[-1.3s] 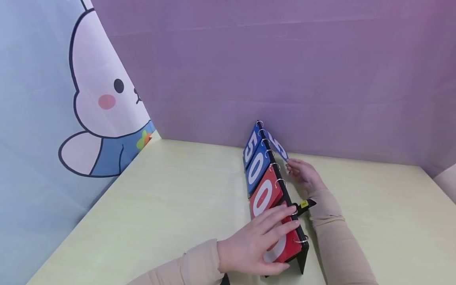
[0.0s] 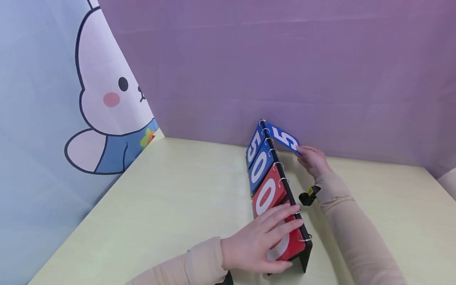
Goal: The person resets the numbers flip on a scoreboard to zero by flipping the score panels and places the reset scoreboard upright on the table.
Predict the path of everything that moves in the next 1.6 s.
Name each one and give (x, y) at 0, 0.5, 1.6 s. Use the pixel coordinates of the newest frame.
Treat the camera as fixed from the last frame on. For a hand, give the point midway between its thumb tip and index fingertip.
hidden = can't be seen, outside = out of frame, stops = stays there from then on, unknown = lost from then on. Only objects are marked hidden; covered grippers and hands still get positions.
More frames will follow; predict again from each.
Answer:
right hand: (296, 148) (300, 139) unknown

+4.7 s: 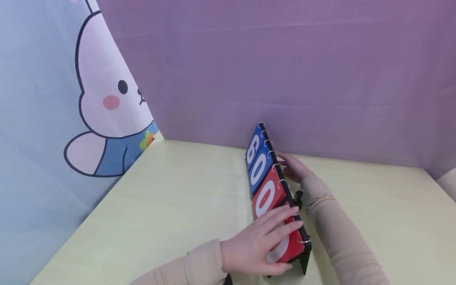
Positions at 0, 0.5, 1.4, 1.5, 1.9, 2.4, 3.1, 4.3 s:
right hand: (271, 152) (275, 149) (286, 153) (286, 153) (290, 150) (292, 149) (293, 147) unknown

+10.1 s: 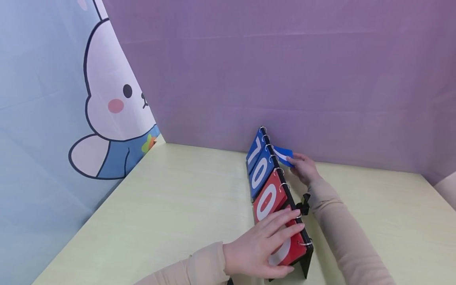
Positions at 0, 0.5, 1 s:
blue number card 7/8: (283, 156) (288, 135) hidden
right hand: (289, 156) (307, 133) unknown

